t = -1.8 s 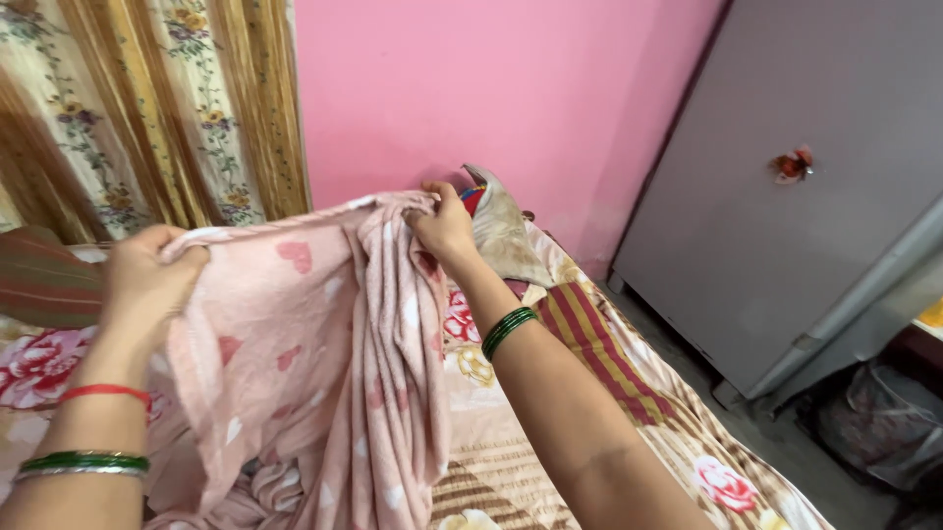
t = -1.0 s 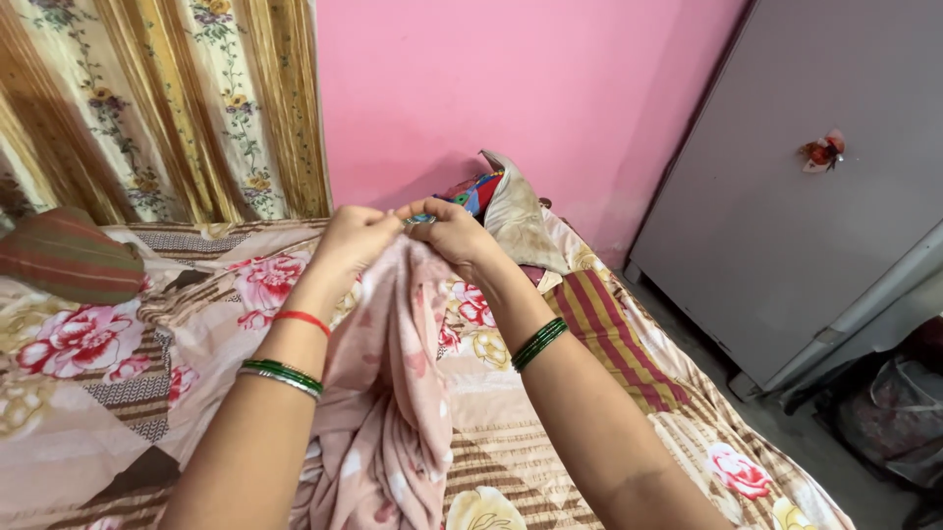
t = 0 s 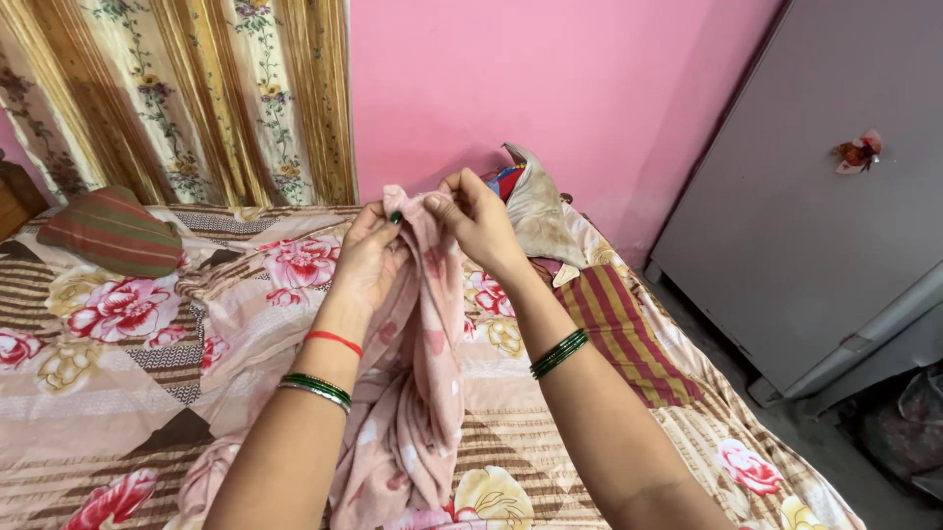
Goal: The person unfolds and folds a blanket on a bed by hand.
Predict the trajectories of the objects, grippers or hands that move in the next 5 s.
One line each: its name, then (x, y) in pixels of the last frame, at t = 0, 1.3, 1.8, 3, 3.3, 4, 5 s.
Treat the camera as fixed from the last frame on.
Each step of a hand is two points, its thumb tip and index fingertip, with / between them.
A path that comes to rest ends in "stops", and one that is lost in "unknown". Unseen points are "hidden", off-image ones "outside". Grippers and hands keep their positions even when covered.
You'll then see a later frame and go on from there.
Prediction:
pink blanket with hearts: (410, 368) (408, 369) (413, 362) (376, 361) (382, 364) (395, 351) (335, 181)
left hand: (394, 220)/(399, 205) (408, 247)/(415, 225) (367, 275)/(361, 269) (434, 295)/(422, 296) (440, 330)/(427, 331) (312, 337)/(315, 338) outside
right hand: (430, 197)/(438, 197) (426, 207)/(433, 197) (447, 182)/(457, 176) (438, 158)/(445, 151) (462, 144)/(467, 142) (495, 145)/(499, 145) (602, 6)/(630, 28)

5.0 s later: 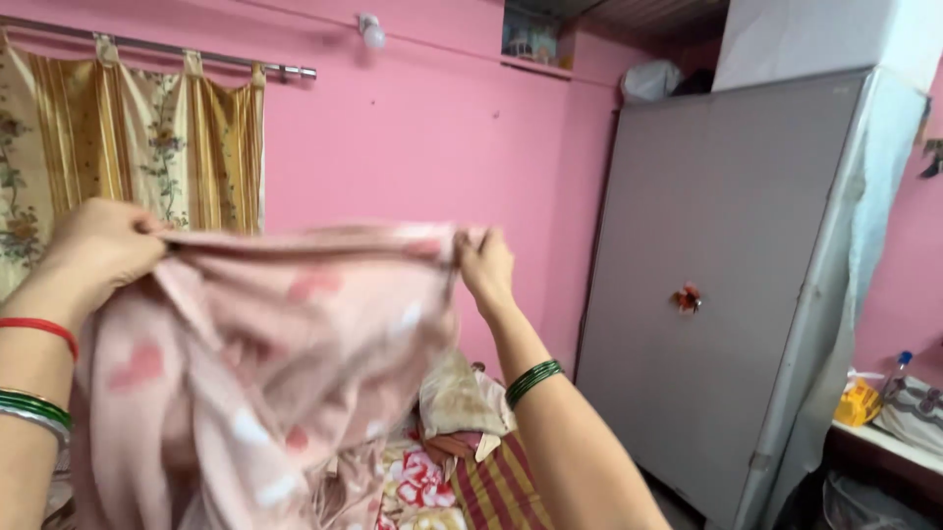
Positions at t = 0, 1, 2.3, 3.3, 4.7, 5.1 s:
pink blanket with hearts: (258, 375) (306, 431) outside (339, 525) outside (330, 520)
left hand: (141, 229)/(147, 222) (170, 325)/(176, 323) (345, 396)/(346, 371) outside (282, 476)/(272, 483) (282, 502)/(266, 515)
right hand: (459, 229)/(481, 239) (467, 266)/(479, 271) (360, 385)/(364, 387) (360, 346)/(364, 350) (396, 325)/(396, 333) (396, 322)/(399, 331)

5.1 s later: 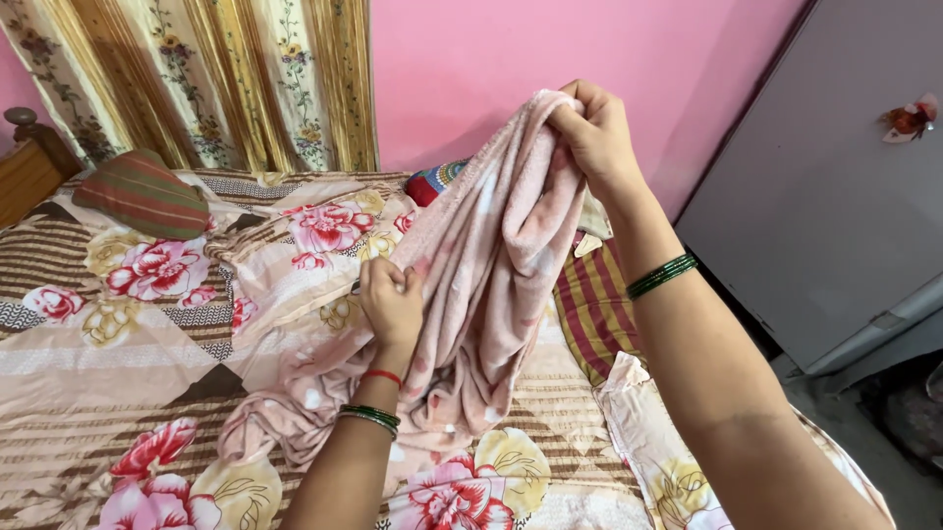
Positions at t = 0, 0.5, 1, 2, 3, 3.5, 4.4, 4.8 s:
pink blanket with hearts: (454, 294) (451, 305) (450, 308) (445, 288) (428, 302) (428, 308) (412, 167) (453, 161)
left hand: (409, 269)/(395, 276) (410, 258)/(381, 246) (430, 232)/(428, 225) (476, 317)/(475, 299) (333, 246)/(332, 247) (329, 271)/(321, 269) (308, 11)/outside outside
right hand: (547, 98)/(548, 110) (545, 106)/(546, 117) (540, 109)/(540, 122) (540, 95)/(541, 107) (579, 135)/(582, 138) (565, 155)/(568, 145) (714, 27)/(721, 17) (750, 17)/(757, 0)

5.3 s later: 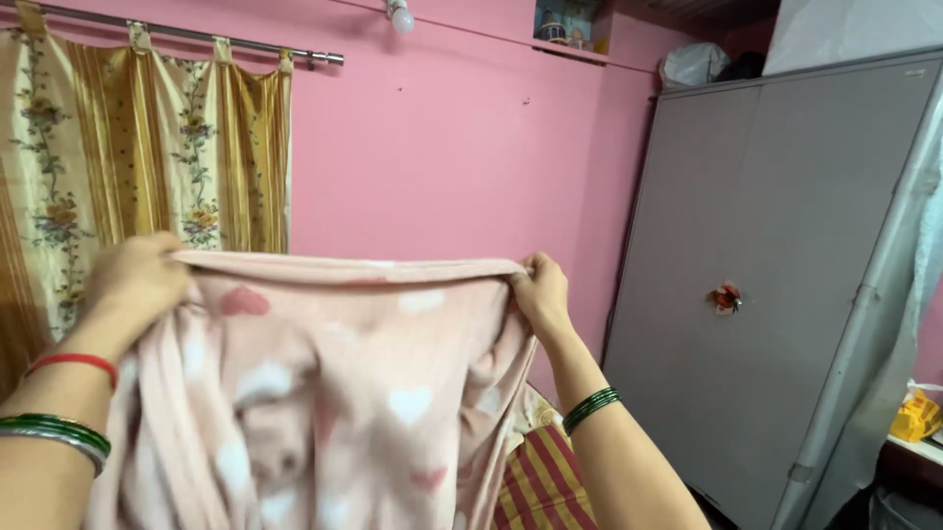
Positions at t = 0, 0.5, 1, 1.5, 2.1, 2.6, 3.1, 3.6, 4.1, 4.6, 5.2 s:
pink blanket with hearts: (317, 397) (344, 433) (332, 507) outside outside outside (364, 524) (366, 528) (365, 529) (319, 418) (335, 322)
left hand: (179, 264)/(190, 243) (193, 316)/(199, 313) (264, 338)/(268, 343) (364, 380)/(365, 354) outside outside outside outside outside (135, 290)/(136, 287) (181, 187)/(180, 187)
right hand: (524, 264)/(527, 261) (495, 301)/(494, 292) (419, 329)/(427, 319) (381, 377)/(377, 371) (396, 369)/(394, 368) (409, 356)/(404, 354) (401, 356)/(396, 355) (430, 349)/(421, 344) (451, 347)/(443, 339) (520, 260)/(520, 240) (518, 209)/(518, 198)

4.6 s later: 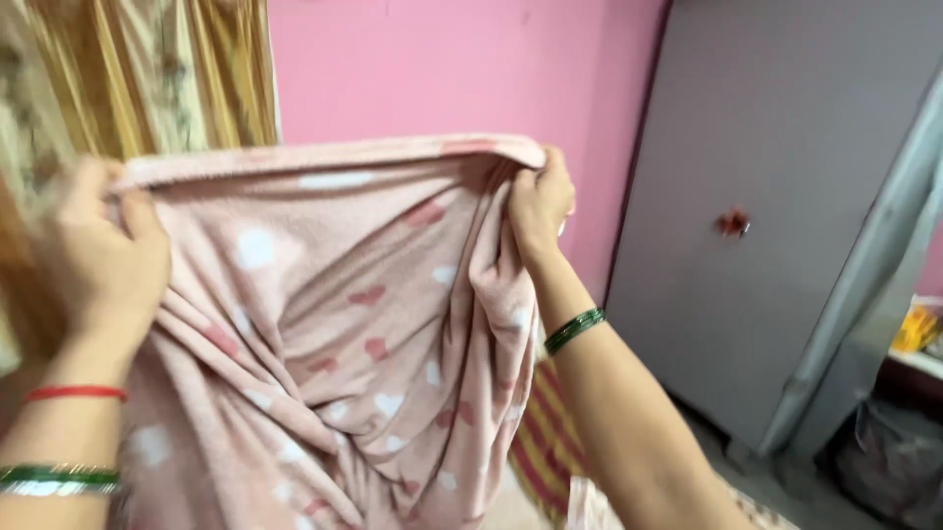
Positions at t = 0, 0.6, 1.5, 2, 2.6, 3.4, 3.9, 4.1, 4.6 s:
pink blanket with hearts: (332, 339) (339, 244) (337, 389) (360, 449) (379, 457) (380, 456) (401, 471) (376, 429) (372, 427)
left hand: (123, 214)/(124, 211) (149, 96)/(148, 95) (234, 228)/(229, 233) (371, 292)/(368, 284) (346, 420)/(337, 408) (347, 439)/(330, 419) (397, 438)/(382, 443) (399, 461)/(387, 456) (400, 456)/(387, 438)
right hand: (531, 173)/(532, 151) (530, 115)/(530, 101) (447, 232)/(453, 227) (380, 312)/(373, 302) (410, 291)/(400, 286) stops

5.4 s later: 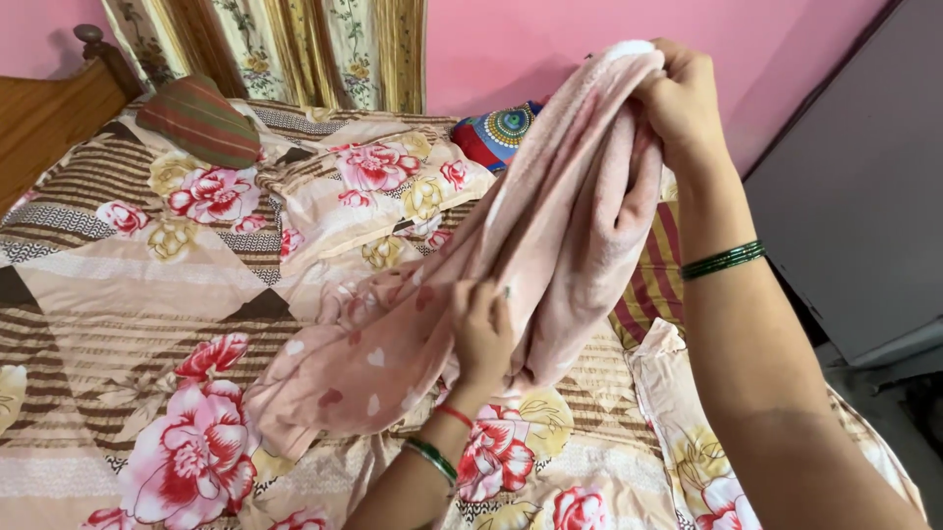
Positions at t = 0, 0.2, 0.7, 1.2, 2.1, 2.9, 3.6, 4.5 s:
pink blanket with hearts: (494, 258) (502, 257) (504, 266) (502, 265) (492, 223) (568, 2) (515, 180) (539, 272)
left hand: (505, 295)/(503, 286) (476, 273)/(473, 263) (466, 279)/(463, 278) (418, 263)/(410, 266) (362, 113)/(345, 98) outside outside (527, 207)/(528, 168)
right hand: (629, 70)/(619, 64) (627, 68)/(616, 63) (628, 78)/(620, 75) (642, 88)/(632, 78) (703, 77)/(711, 55) outside outside (620, 97)/(629, 63)

